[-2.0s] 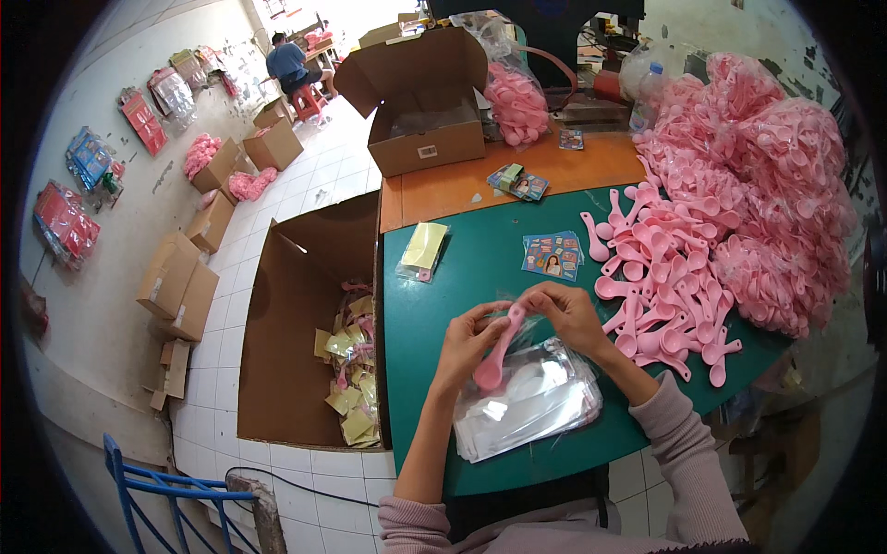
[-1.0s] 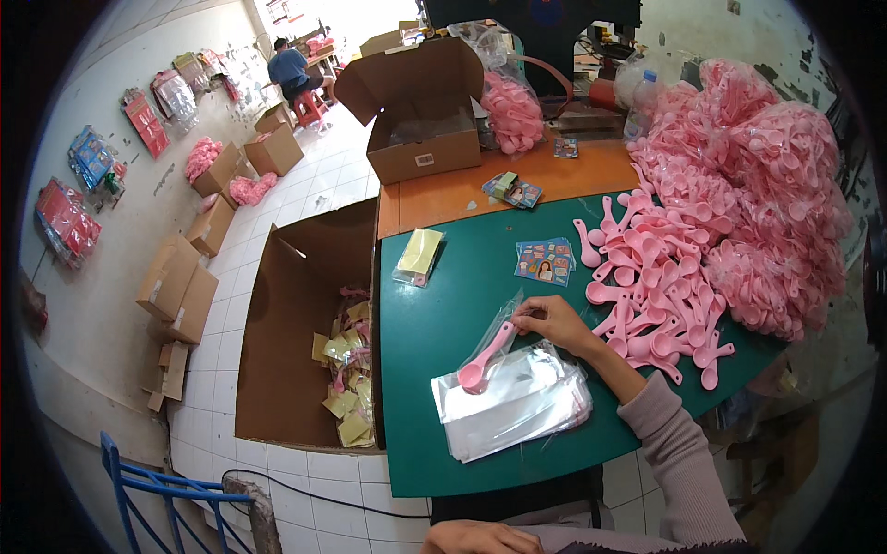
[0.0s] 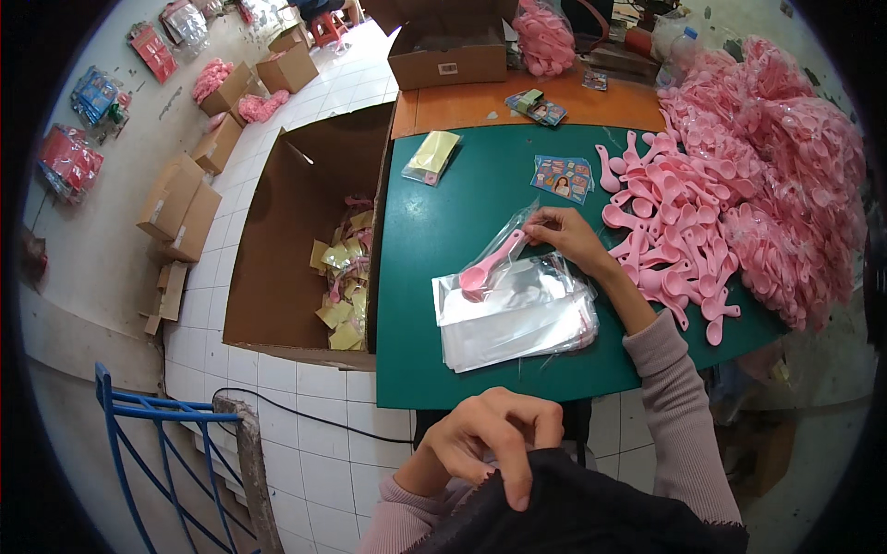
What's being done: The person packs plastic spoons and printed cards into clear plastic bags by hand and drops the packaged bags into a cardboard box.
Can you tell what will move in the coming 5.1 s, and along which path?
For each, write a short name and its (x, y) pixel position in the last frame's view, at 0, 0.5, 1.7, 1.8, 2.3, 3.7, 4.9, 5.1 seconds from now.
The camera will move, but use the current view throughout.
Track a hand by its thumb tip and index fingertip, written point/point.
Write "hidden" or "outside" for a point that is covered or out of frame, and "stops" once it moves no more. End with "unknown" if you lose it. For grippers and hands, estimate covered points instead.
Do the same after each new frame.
left hand: (485, 491)/(515, 504) outside outside outside outside (479, 441)/(507, 444) outside outside

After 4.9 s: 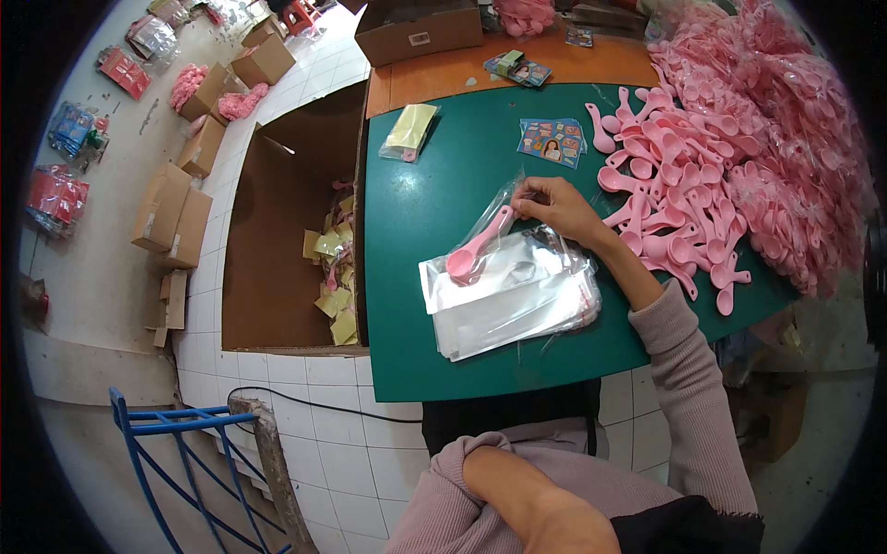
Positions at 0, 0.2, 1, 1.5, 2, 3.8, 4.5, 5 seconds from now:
left hand: outside outside outside (549, 380)/(368, 307) (530, 433)/(438, 357) (483, 498)/(496, 478) (465, 452)/(478, 450) (442, 425)/(442, 406)
right hand: (520, 209)/(515, 206) (518, 208)/(514, 205) (519, 205)/(516, 204) (520, 210)/(516, 208) (515, 209)/(514, 210) (669, 513)/(672, 523) (536, 457)/(518, 448) (544, 499)/(506, 497)

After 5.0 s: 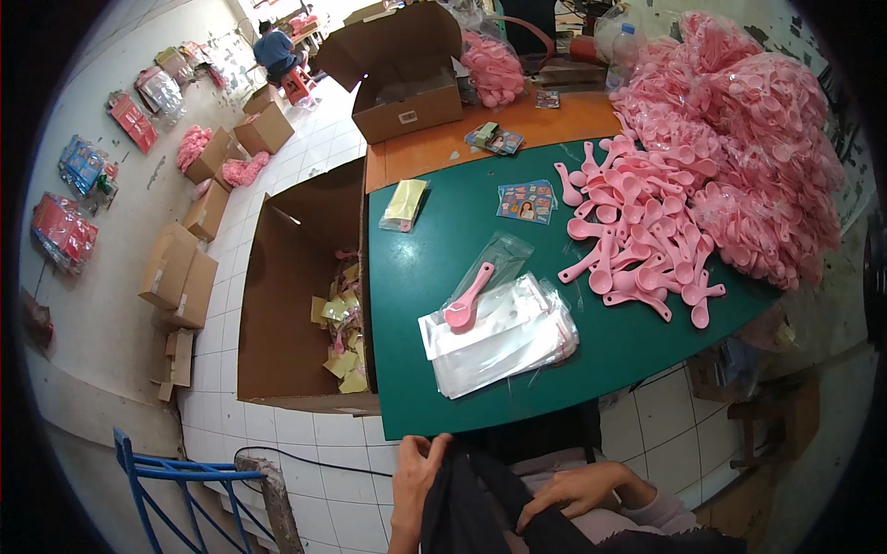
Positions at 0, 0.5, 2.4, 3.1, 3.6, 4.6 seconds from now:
left hand: (449, 462)/(447, 445) (528, 469)/(543, 424) outside (499, 540)/(516, 539) (530, 546)/(543, 548) (482, 463)/(437, 452)
right hand: (551, 520)/(514, 522) (514, 514)/(485, 510) (807, 451)/(767, 491) (525, 269)/(525, 261) (528, 265)/(527, 260) (533, 251)/(534, 247)

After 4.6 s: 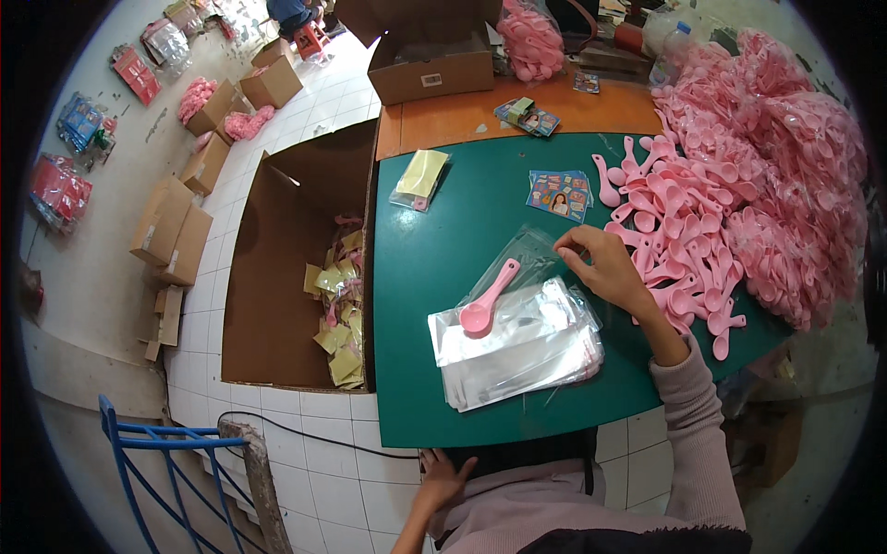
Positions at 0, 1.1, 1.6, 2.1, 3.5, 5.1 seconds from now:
left hand: (473, 460)/(427, 443) (462, 430)/(456, 426) (467, 432)/(456, 425) unknown
right hand: (563, 252)/(563, 247) outside outside (706, 525)/(684, 540) unknown

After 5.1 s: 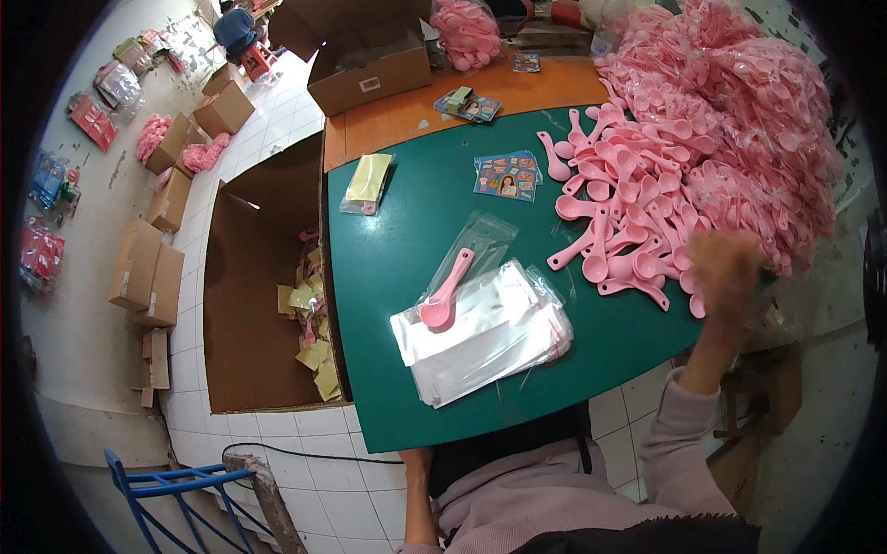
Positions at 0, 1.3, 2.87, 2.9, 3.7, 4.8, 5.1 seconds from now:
pink plastic spoon: (446, 289) (445, 317) (445, 284) (446, 282) (460, 248) (446, 220) (448, 219)
clear plastic bag: (463, 267) (467, 261) (461, 264) (462, 262) (473, 230) (443, 215) (444, 212)
printed card with yellow back: (504, 177) (499, 184) (472, 237) (473, 237) (463, 224) (439, 199) (441, 198)
left hand: (421, 427)/(416, 420) (463, 248)/(442, 227) (481, 217)/(482, 197) (481, 218)/(480, 194) (454, 230)/(459, 232) (429, 248)/(420, 233) (430, 251)/(426, 235)
right hand: (712, 256)/(711, 253) (521, 198)/(523, 180) (485, 233)/(491, 209) (486, 238)/(493, 212) (485, 208)/(492, 203) (465, 260)/(460, 249) (452, 267)/(454, 256)

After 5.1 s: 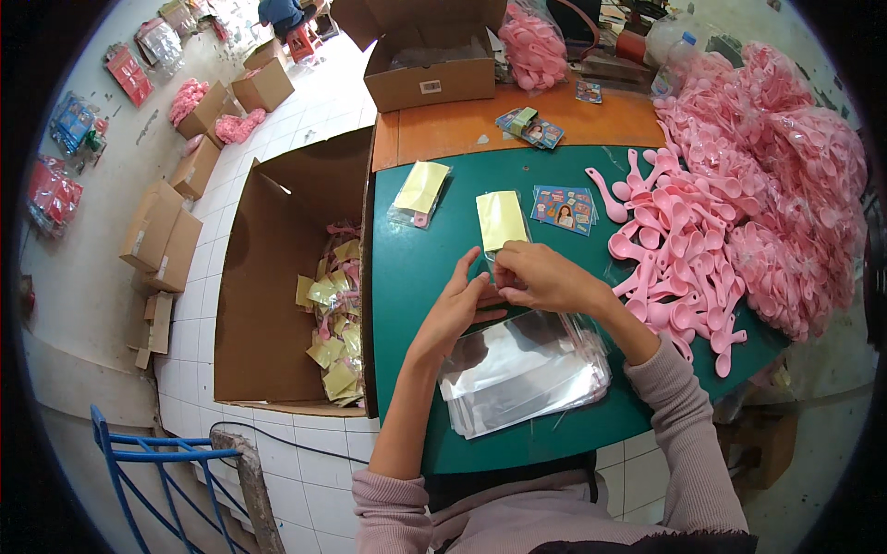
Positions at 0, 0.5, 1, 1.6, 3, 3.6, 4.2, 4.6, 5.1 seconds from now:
pink plastic spoon: (504, 242) (504, 255) (514, 250) (518, 261) (428, 232) stops
clear plastic bag: (503, 235) (498, 244) (500, 245) (498, 250) (415, 214) stops
printed card with yellow back: (502, 220) (497, 230) (498, 226) (495, 238) (415, 208) stops
pink plastic spoon: hidden hidden hidden hidden hidden (634, 237) (599, 311) (582, 266) (539, 215)
clear plastic bag: hidden hidden hidden hidden (524, 349) (526, 346) (522, 295) (512, 316) (523, 237)
left hand: (483, 273)/(477, 254) (485, 275)/(470, 243) (481, 268)/(495, 263) (496, 294)/(491, 286) (506, 293)/(499, 283) (535, 316)/(532, 308) (521, 296)/(521, 289) (529, 300)/(526, 288) (519, 219)/(532, 237)
right hand: (504, 294)/(507, 283) (501, 315)/(505, 305) (568, 252)/(561, 216) (530, 282)/(531, 274) (636, 255)/(631, 245) (640, 214)/(635, 202) (600, 323)/(585, 298) (613, 266)/(609, 259) (558, 188)/(559, 170)

